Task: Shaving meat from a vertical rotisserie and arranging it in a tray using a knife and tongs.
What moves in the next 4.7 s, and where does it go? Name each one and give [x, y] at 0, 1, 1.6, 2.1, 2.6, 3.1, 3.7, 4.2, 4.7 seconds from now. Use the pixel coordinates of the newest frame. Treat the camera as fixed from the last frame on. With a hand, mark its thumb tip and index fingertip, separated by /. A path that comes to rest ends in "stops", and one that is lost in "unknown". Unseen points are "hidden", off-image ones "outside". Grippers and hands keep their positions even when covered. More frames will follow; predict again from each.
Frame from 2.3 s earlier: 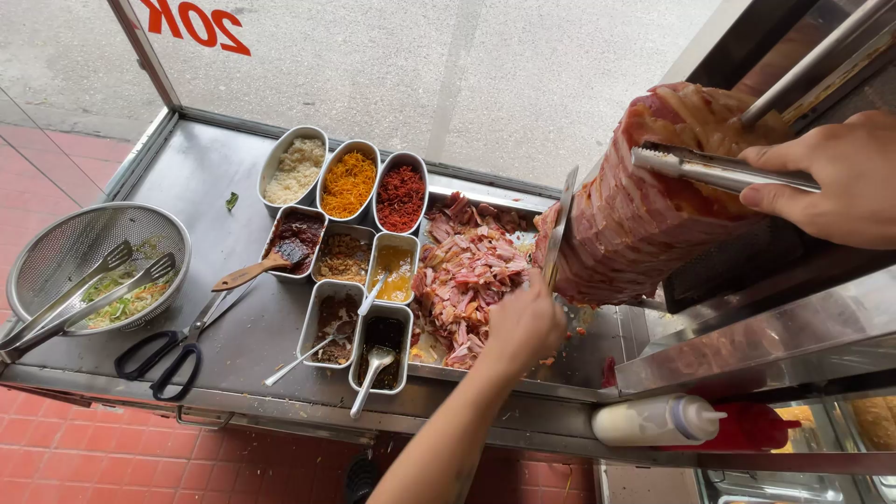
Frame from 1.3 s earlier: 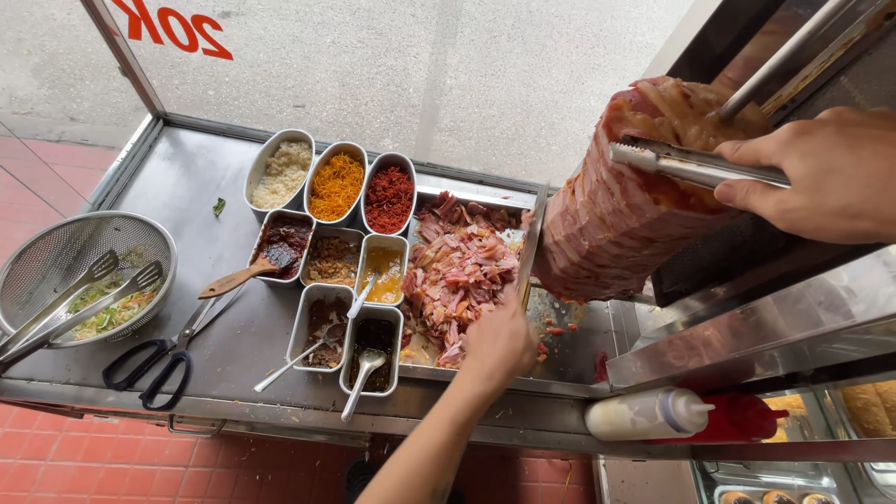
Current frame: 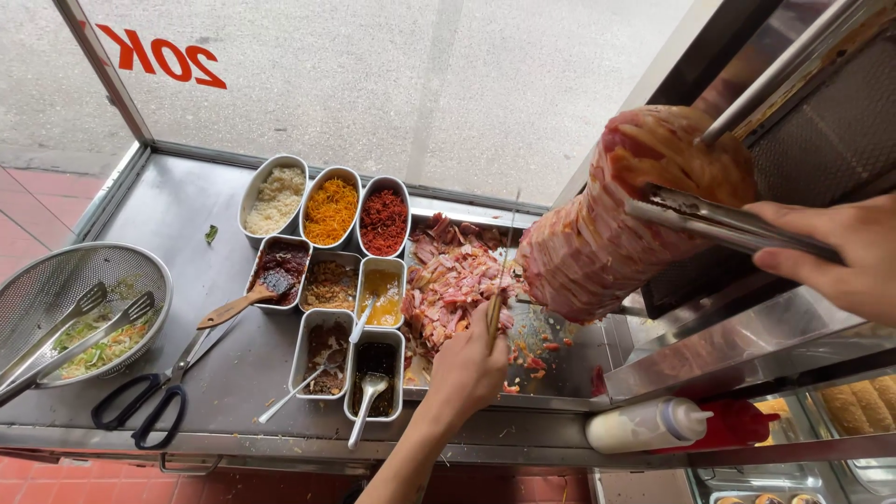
long carving knife: [504, 270] [598, 172] [594, 152] [588, 148] [587, 176] [578, 239] [571, 225] [561, 255] [561, 253]
serrated steel tongs: [731, 227] [684, 140] [678, 137] [679, 142] [689, 150] [688, 153] stops
left hand: [501, 337]/[493, 307] [601, 282]/[559, 238] [589, 254]/[577, 247] [598, 242]/[579, 242] [591, 280]/[571, 253] [576, 349]/[550, 304] [569, 315]/[548, 301] [560, 348]/[537, 311] [558, 342]/[531, 305]
right hand: [773, 255]/[747, 211] [701, 153]/[709, 136] [696, 154]/[711, 126] [705, 158]/[720, 138] [717, 164]/[726, 146] [710, 168]/[724, 147] [716, 172]/[725, 149] [708, 176]/[722, 153] [711, 178]/[723, 156]

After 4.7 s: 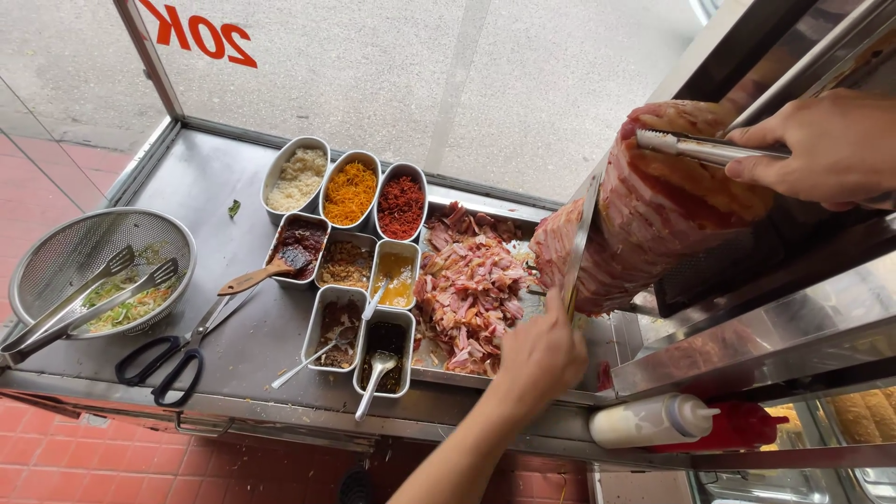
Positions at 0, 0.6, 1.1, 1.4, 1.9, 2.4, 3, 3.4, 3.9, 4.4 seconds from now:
long carving knife: [580, 242] [580, 239] [563, 265] [562, 247] [546, 274] [546, 248] [534, 267] [516, 278] [470, 288] [516, 226]
serrated steel tongs: [717, 150] [725, 152] [726, 154] [723, 160] [724, 162] [725, 167] [720, 168] [726, 178] [761, 186] [745, 191]
pile of shaved meat: [469, 287] [469, 287] [469, 287] [469, 287] [469, 287] [469, 287] [469, 287] [466, 276] [462, 275] [439, 270]
left hand: [572, 331]/[546, 293] [563, 318]/[545, 297] [555, 353]/[524, 312] [545, 317]/[532, 300] [535, 354]/[512, 314] [533, 311]/[512, 286] [524, 332]/[509, 321] [500, 339]/[488, 319] [456, 344]/[452, 316] [495, 311]/[498, 267]
right hand: [739, 171]/[753, 150] [736, 167]/[747, 140] [746, 175]/[758, 146] [741, 179]/[751, 147] [747, 186]/[754, 154] [748, 190]/[757, 153] [742, 194]/[750, 159] [745, 202]/[760, 166] [773, 238]/[775, 181] [775, 235]/[778, 183]

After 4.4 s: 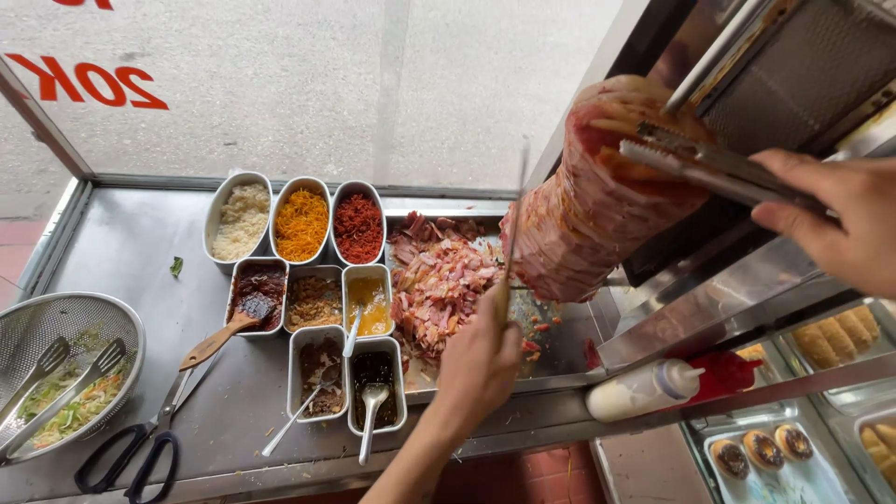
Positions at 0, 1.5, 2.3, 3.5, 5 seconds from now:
long carving knife: [512, 238] [593, 128] [583, 126] [582, 150] [569, 251]
serrated steel tongs: [728, 172] [682, 116] [672, 120] [679, 124] [677, 130]
left hand: [510, 328]/[502, 282] [595, 241]/[572, 207] [602, 224]/[587, 221] [604, 234]/[582, 236] [582, 348]/[541, 307]
right hand: [765, 210]/[758, 160] [700, 129]/[709, 103] [695, 138]/[707, 101] [707, 142]/[708, 109] [706, 150]/[705, 113]

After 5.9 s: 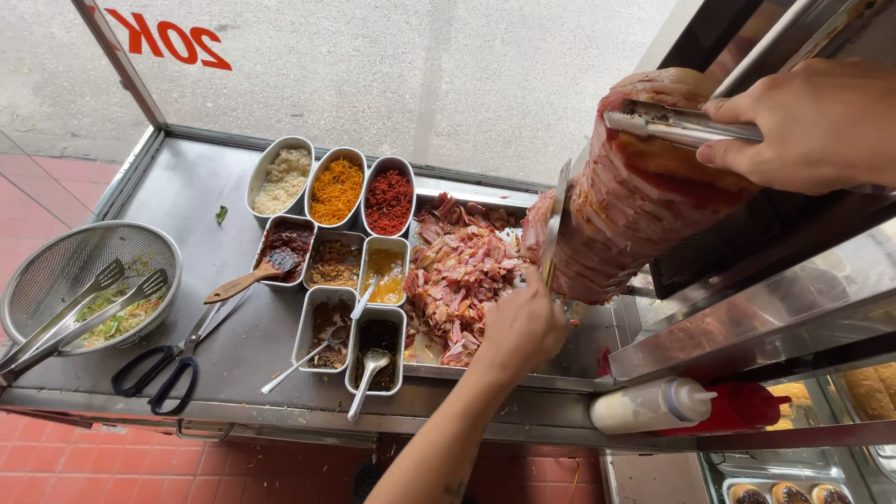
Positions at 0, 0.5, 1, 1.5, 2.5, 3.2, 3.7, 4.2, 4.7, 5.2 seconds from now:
long carving knife: [554, 224] [549, 220] [534, 255] [531, 240] [525, 243] [470, 288] [515, 198] [552, 121] [568, 134] [568, 118]
serrated steel tongs: [693, 129] [690, 132] [689, 134] [697, 137] [699, 138] [720, 164] [729, 122] [681, 99] [690, 90] [682, 93]
stacked meat cone on a spit: [640, 186] [640, 186] [640, 186] [640, 186] [640, 186] [640, 186] [640, 186] [606, 172] [582, 175] [582, 175]
pile of shaved meat: [459, 276] [459, 276] [459, 276] [459, 276] [459, 276] [454, 271] [422, 273] stops
left hand: [549, 302]/[529, 282] [542, 295]/[519, 263] [526, 337]/[502, 299] [522, 317]/[505, 300] [521, 303]/[507, 293] [463, 348]/[456, 337] [507, 277]/[506, 233] [539, 237]/[522, 197] [561, 263]/[533, 214] [563, 224]/[549, 202]
right hand: [708, 150]/[728, 109] [713, 158]/[724, 116] [713, 160]/[723, 120] [724, 165]/[734, 122] [722, 167]/[736, 120] [747, 206]/[761, 143] [762, 173]/[761, 125] [696, 115]/[720, 83] [709, 101]/[727, 83] [700, 103]/[715, 90]

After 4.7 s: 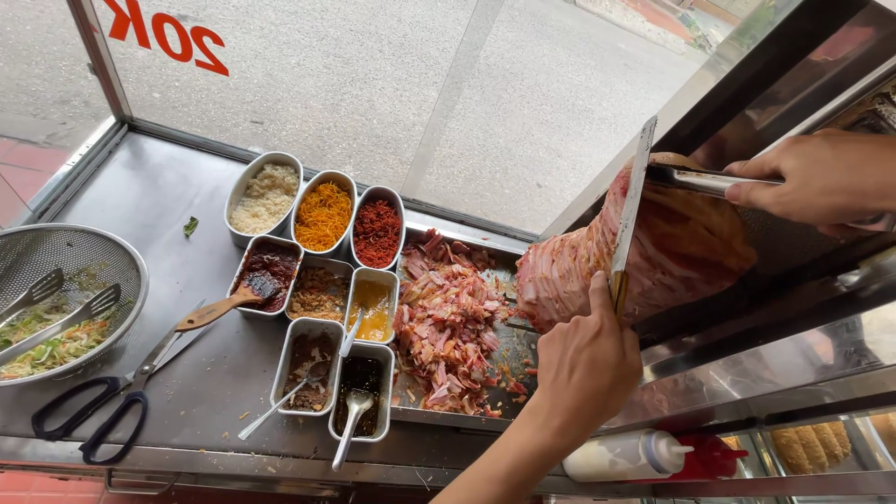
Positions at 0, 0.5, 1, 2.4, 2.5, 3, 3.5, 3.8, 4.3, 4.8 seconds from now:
long carving knife: [631, 210] [628, 194] [613, 233] [612, 238] [621, 197] [621, 206] [609, 246] [609, 251] [614, 204] [602, 233]
serrated steel tongs: [718, 182] [711, 183] [704, 188] [714, 199] [720, 199] [718, 202] stops
left hand: [621, 329]/[586, 278] [619, 291]/[600, 267] [598, 352]/[569, 300] [619, 338]/[587, 299] [628, 288]/[609, 284] [627, 298]/[603, 285] [621, 345]/[593, 310] [619, 349]/[590, 308] [621, 301]/[598, 288] [606, 333]/[583, 298]
right hand: [740, 195]/[746, 180] [732, 196]/[736, 185] [728, 203]/[734, 190] [740, 221]/[747, 203] [747, 220]/[753, 196] [744, 221]/[751, 201] [740, 226]/[744, 205] [741, 230]/[737, 202] [743, 220]/[739, 195] [748, 228]/[728, 197]

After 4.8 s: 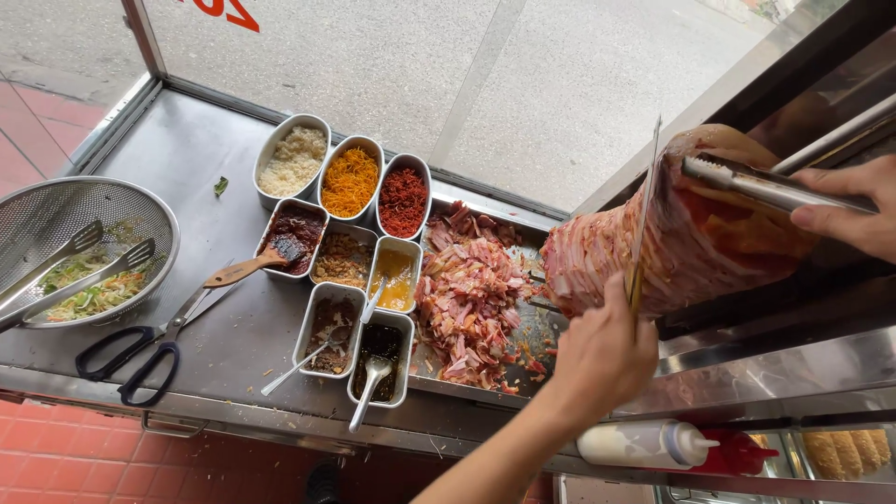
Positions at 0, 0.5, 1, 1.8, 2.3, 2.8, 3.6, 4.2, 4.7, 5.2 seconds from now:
long carving knife: [644, 214] [646, 220] [634, 260] [614, 269] [611, 251] [606, 235] [587, 239] [555, 280] [546, 277] [548, 258]
serrated steel tongs: [770, 189] [765, 190] [768, 189] [754, 189] [755, 193] [762, 194] [763, 202] [754, 206] [763, 216] [768, 226]
left hand: [639, 318]/[617, 280] [641, 324]/[619, 284] [628, 362]/[603, 319] [599, 368]/[571, 320] [593, 328]/[565, 274] [590, 293]/[562, 276] [576, 300]/[548, 273] [540, 356]/[520, 327] [535, 341]/[517, 322] [536, 318]/[521, 308]
right hand: [805, 218]/[786, 181] [796, 218]/[787, 181] [799, 222]/[783, 184] [777, 218]/[789, 189] [773, 220]/[785, 190] [781, 219]/[794, 187] [786, 230]/[796, 192] [781, 237]/[788, 197] [786, 248]/[792, 204] [800, 259]/[800, 217]

